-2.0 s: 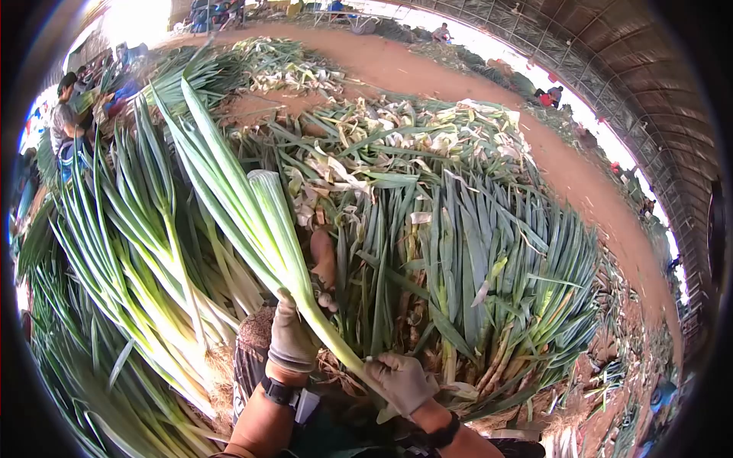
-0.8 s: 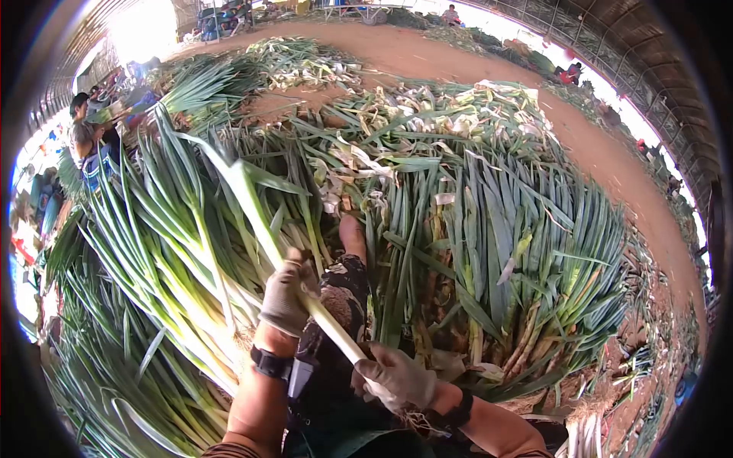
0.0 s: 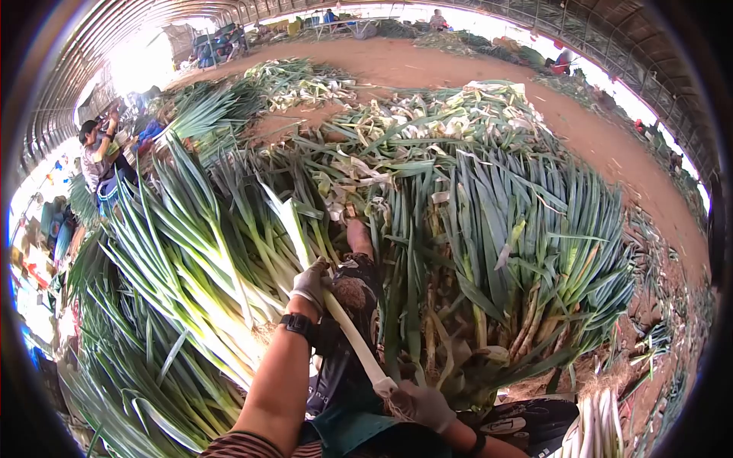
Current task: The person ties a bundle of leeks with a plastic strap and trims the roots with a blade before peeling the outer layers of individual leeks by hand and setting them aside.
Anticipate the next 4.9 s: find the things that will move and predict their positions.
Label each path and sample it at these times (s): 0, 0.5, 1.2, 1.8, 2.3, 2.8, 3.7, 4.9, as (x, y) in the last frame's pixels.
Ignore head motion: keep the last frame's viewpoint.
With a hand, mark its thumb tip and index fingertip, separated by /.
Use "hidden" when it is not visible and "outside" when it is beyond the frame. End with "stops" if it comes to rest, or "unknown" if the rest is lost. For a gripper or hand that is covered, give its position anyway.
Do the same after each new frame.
leek with long white stalk: (304, 254) (279, 230) (172, 264) hidden hidden hidden hidden hidden
slender leek with few leaves: hidden hidden (424, 294) (451, 262) (423, 195) (406, 219) (375, 221) (354, 233)
left hand: (320, 257)/(325, 265) (309, 251)/(310, 256) (183, 271)/(183, 270) (340, 279)/(343, 279) (459, 276)/(452, 266) (473, 307)/(468, 303) (451, 341)/(458, 332) (350, 261)/(389, 246)
right hand: (392, 397)/(396, 398) (411, 396)/(414, 377) (432, 358)/(436, 355) (443, 338)/(441, 333) (440, 357)/(463, 336) (444, 353)/(442, 338) (469, 347)/(469, 345) (413, 365)/(394, 362)

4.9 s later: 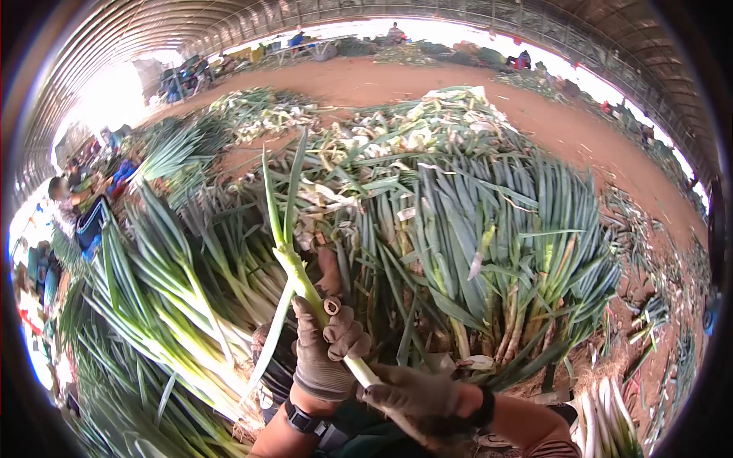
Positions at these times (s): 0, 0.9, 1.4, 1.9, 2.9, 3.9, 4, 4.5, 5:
slender leek with few leaves: (297, 275) (118, 321) (119, 298) hidden hidden hidden hidden hidden hidden
leek with broad fanned leaves: hidden hidden hidden hidden (364, 299) (381, 227) (340, 247) (362, 273) (419, 260)
left hand: (293, 303)/(333, 284) (113, 304)/(123, 303) (125, 283)/(126, 293) (310, 269)/(313, 268) (369, 315)/(373, 318) (345, 294)/(347, 287) (357, 280)/(357, 274) (377, 304)/(373, 293) (398, 361)/(397, 354)
right hand: (370, 395)/(358, 391) outside/(457, 448) (389, 373)/(400, 360) (363, 407)/(364, 403) (384, 367)/(398, 352) (435, 350)/(442, 331) (429, 361)/(440, 342) (407, 381)/(411, 367) (448, 364)/(443, 360)

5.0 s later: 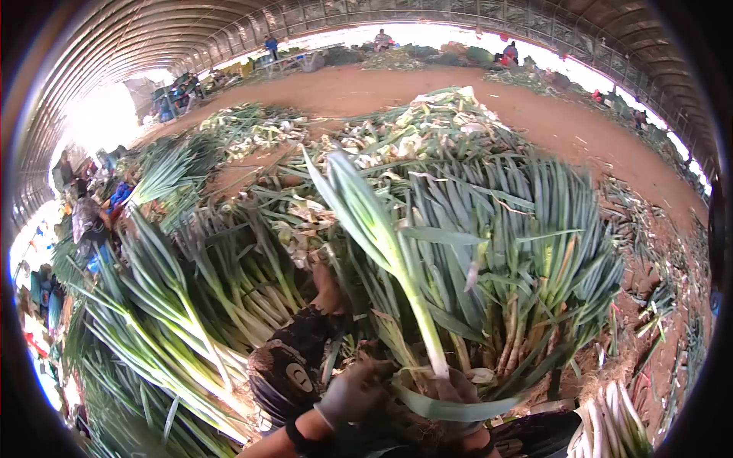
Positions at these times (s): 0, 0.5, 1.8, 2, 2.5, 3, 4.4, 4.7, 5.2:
leek with broad fanned leaves: (407, 281) (359, 281) (353, 277) (361, 281) (368, 295) (395, 285) (278, 314) (273, 313) (226, 318)
left hand: (389, 386)/(389, 377) (369, 317)/(379, 320) (353, 308)/(364, 314) (371, 317)/(374, 318) (410, 414)/(409, 407) (349, 335)/(362, 330) (284, 315)/(311, 313) (263, 310)/(291, 311) (227, 318)/(247, 320)
right hand: (441, 386)/(437, 381) (419, 384)/(417, 376) (398, 409)/(391, 419) (412, 393)/(414, 394) (419, 389)/(423, 389) (425, 400)/(410, 419) (395, 427)/(408, 406) (348, 397)/(358, 376) outside/(412, 457)

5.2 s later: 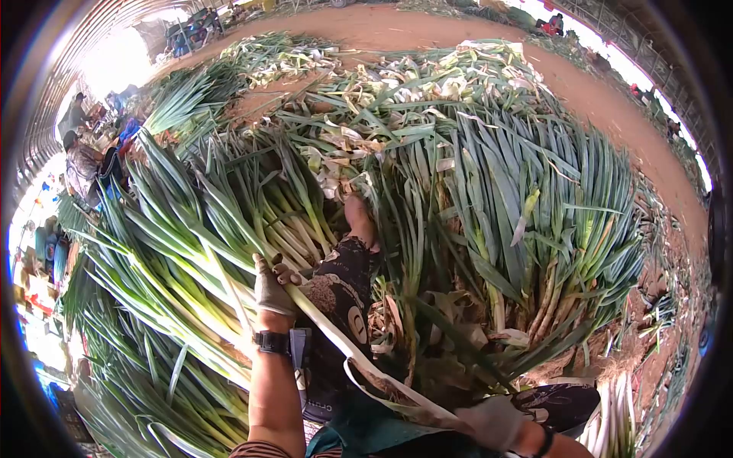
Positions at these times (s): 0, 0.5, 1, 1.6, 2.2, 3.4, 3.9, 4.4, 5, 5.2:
leek with broad fanned leaves: (258, 254) (267, 251) (248, 305) (236, 323) (229, 335) (200, 337) (204, 332) (197, 334) (212, 332) (205, 339)
left hand: (253, 254)/(278, 256) (270, 247)/(289, 242) (287, 313)/(267, 284) (275, 339)/(255, 311) (260, 340)/(236, 317) (247, 333)/(231, 330) (235, 326)/(220, 322) (221, 328)/(209, 327) (233, 338)/(223, 310) (209, 341)/(206, 322)
right hand: (448, 436)/(462, 424) (436, 390)/(453, 360) (355, 334)/(363, 308) (358, 310)/(354, 316) (370, 352)/(374, 330) (330, 361)/(334, 357) (440, 359)/(445, 353) (398, 348)/(398, 340) (361, 375)/(366, 346) (355, 366)/(352, 349)

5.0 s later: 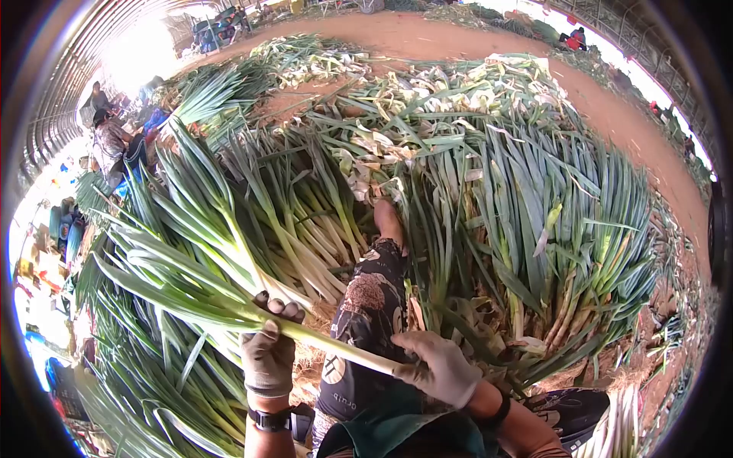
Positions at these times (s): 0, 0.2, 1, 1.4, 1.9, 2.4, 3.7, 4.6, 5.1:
leek with broad fanned leaves: (252, 317) (245, 323) (235, 300) (242, 292) (399, 285) (393, 283) (308, 292) (322, 287) (353, 292)
leek with withered outer leaves: (435, 292) (435, 292) (435, 292) (444, 295) (491, 260) (443, 271) (356, 272) (364, 264) (392, 250)
left hand: (275, 324)/(264, 296) (253, 324)/(250, 306) (240, 304)/(246, 319) (256, 294)/(267, 308) (442, 290)/(441, 283) (447, 309)/(440, 298) (365, 306)/(364, 297) (366, 287)/(366, 283) (413, 298)/(411, 290)
right hand: (399, 366)/(403, 339) (394, 357)/(388, 342) (505, 335)/(502, 344) (437, 335)/(449, 327) (503, 301)/(487, 318) (450, 335)/(455, 317) (527, 341)/(538, 334) (487, 376)/(496, 365) (455, 357)/(465, 346)

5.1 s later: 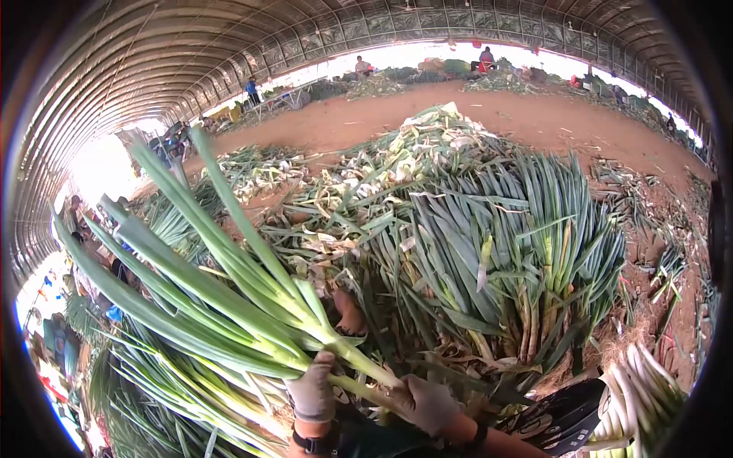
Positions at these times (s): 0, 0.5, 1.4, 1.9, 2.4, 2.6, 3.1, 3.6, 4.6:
leek with broad fanned leaves: (289, 360) (339, 374) (371, 350) (326, 341) (352, 320) (354, 327) (275, 330) (299, 350) (317, 342)
leek with withered outer leaves: (318, 330) (365, 269) (363, 279) (411, 268) (376, 316) (378, 326) (295, 321) (322, 331) (335, 331)
left hand: (330, 356)/(328, 352) (377, 369)/(378, 364) (417, 354)/(409, 342) (370, 339)/(355, 318) (392, 330)/(385, 318) (391, 333)/(381, 322) (310, 322)/(302, 320) (347, 344)/(328, 320) (355, 341)/(350, 337)
right hand: (391, 393)/(403, 385) (418, 364)/(425, 361) (444, 373)/(453, 365) (448, 383)/(451, 378) (430, 406)/(438, 372) (411, 383)/(417, 353) (492, 377)/(499, 367) (379, 362)/(382, 348) (387, 422)/(394, 423)

